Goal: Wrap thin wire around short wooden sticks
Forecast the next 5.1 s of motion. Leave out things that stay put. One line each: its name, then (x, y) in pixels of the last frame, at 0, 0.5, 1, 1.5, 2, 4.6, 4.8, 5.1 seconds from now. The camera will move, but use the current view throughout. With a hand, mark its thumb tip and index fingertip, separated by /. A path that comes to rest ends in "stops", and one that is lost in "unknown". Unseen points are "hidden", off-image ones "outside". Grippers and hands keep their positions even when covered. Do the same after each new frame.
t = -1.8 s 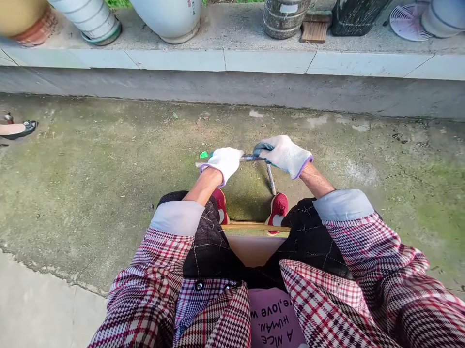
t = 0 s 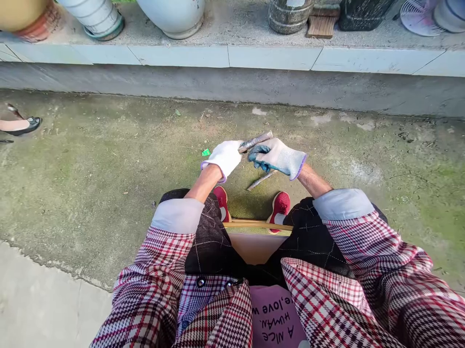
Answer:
thick wooden stick wrapped with wire: (238, 149) (243, 156) (239, 156) (235, 137) (241, 149) (243, 151) (239, 149) (239, 162)
thin stick wound with wire: (260, 180) (254, 172) (258, 175) (254, 172) stops
left hand: (239, 153)/(243, 152) (248, 161)/(252, 160) (238, 160)/(242, 159) (237, 150)/(242, 146) (246, 157)/(251, 154) (246, 159)/(250, 158) (240, 155)/(243, 154) (239, 166)/(241, 166)
right hand: (254, 159)/(249, 160) (260, 143)/(262, 146) (262, 149)/(258, 152) (252, 152)/(251, 155) (263, 145)/(260, 146) (262, 146)/(261, 149) (255, 159)/(252, 162) (264, 154)/(259, 157)

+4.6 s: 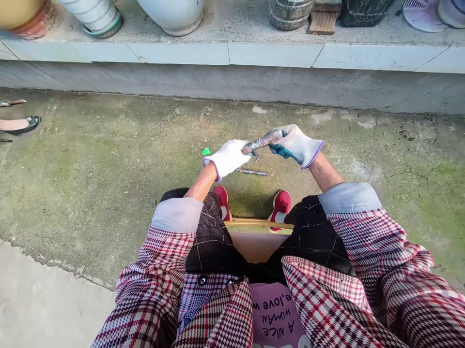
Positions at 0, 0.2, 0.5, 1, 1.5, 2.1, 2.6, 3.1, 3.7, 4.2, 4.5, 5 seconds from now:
thick wooden stick wrapped with wire: (244, 150) (239, 148) (240, 161) (244, 159) (245, 156) (247, 157) (235, 161) (241, 151) (252, 149) (243, 153) (251, 148) (244, 149)
thin stick wound with wire: (254, 172) (254, 172) (254, 172) (254, 172) (254, 172) (257, 166) (251, 176) (257, 170) (265, 163) (275, 163) (273, 159) (265, 153)
left hand: (247, 157)/(251, 156) (241, 154)/(244, 152) (240, 164)/(242, 165) (245, 164)/(248, 163) (246, 162)/(248, 162) (248, 160)/(251, 160) (237, 162)/(238, 164) (240, 154)/(244, 154) (251, 153)/(254, 153) (249, 154)/(248, 155) (261, 152)/(259, 152) (247, 151)/(248, 152)
right hand: (263, 145)/(262, 148) (256, 158)/(252, 160) (265, 153)/(260, 155) (267, 146)/(259, 148) (256, 152)/(254, 155) (273, 140)/(265, 143) (262, 158)/(257, 162) (255, 164)/(250, 166) (271, 136)/(266, 138) (264, 147)/(266, 153) (275, 134)/(271, 138) (272, 142)/(270, 149)

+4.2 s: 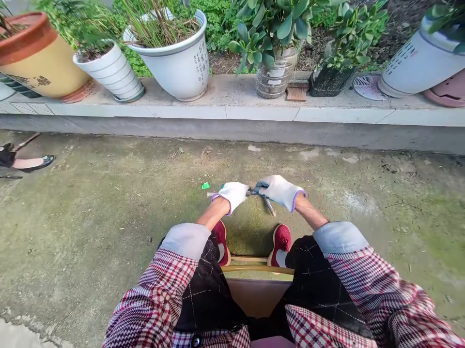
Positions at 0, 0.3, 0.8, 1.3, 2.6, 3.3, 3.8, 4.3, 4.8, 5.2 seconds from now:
thick wooden stick wrapped with wire: (240, 193) (247, 190) (241, 190) (247, 193) (234, 171) (161, 172) (126, 189) (171, 185) (222, 187) (235, 197)
thin stick wound with wire: (269, 205) (266, 202) (259, 195) (269, 199) (275, 207) (314, 200) (307, 188) (314, 193) stops
left hand: (245, 194)/(244, 194) (256, 194)/(254, 193) (243, 192)/(245, 192) (257, 200)/(255, 199) (245, 176)/(247, 171) (160, 156)/(167, 162) (127, 175)/(128, 180) (177, 165)/(175, 175) (237, 184)/(235, 179) (239, 199)/(241, 199)
right hand: (258, 190)/(261, 195) (267, 180)/(264, 182) (264, 187)/(263, 192) (266, 178)/(262, 180) (266, 178)/(263, 180) (300, 173)/(298, 173) (379, 193)/(377, 195) unknown

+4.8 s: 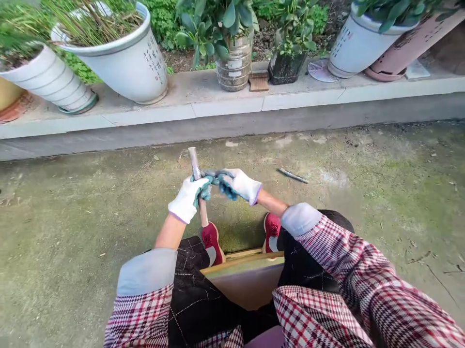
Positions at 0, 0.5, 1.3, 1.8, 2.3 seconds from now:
thick wooden stick wrapped with wire: (198, 187) (217, 194) (212, 180) (217, 191) hidden
left hand: (213, 181)/(212, 176) (222, 196)/(224, 196) (219, 184)/(222, 181) (224, 195)/(221, 189) unknown
right hand: (220, 177)/(215, 182) (239, 176)/(237, 179) (235, 183)/(235, 187) (237, 180)/(235, 184) (261, 219)/(255, 221)

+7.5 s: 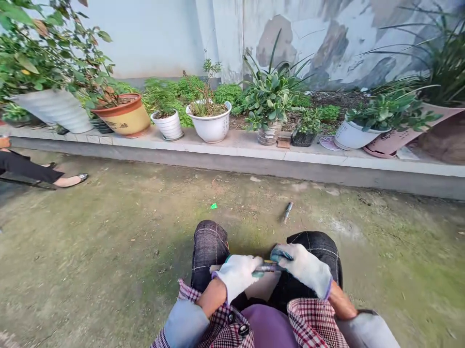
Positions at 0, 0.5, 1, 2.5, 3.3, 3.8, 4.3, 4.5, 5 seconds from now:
thick wooden stick wrapped with wire: (247, 268) (247, 275) (241, 251) (239, 260) stops
thin metal wire: hidden hidden (258, 249) (257, 257) stops
left hand: (258, 274)/(259, 267) (259, 280)/(257, 278) (252, 252)/(252, 249) (245, 255)/(254, 250) (245, 254)/(255, 251) (242, 256)/(253, 251) stops
right hand: (276, 260)/(274, 266) (272, 269)/(269, 274) (261, 259)/(263, 269) (262, 274)/(262, 283) (264, 276)/(260, 284) (261, 270)/(256, 278) unknown

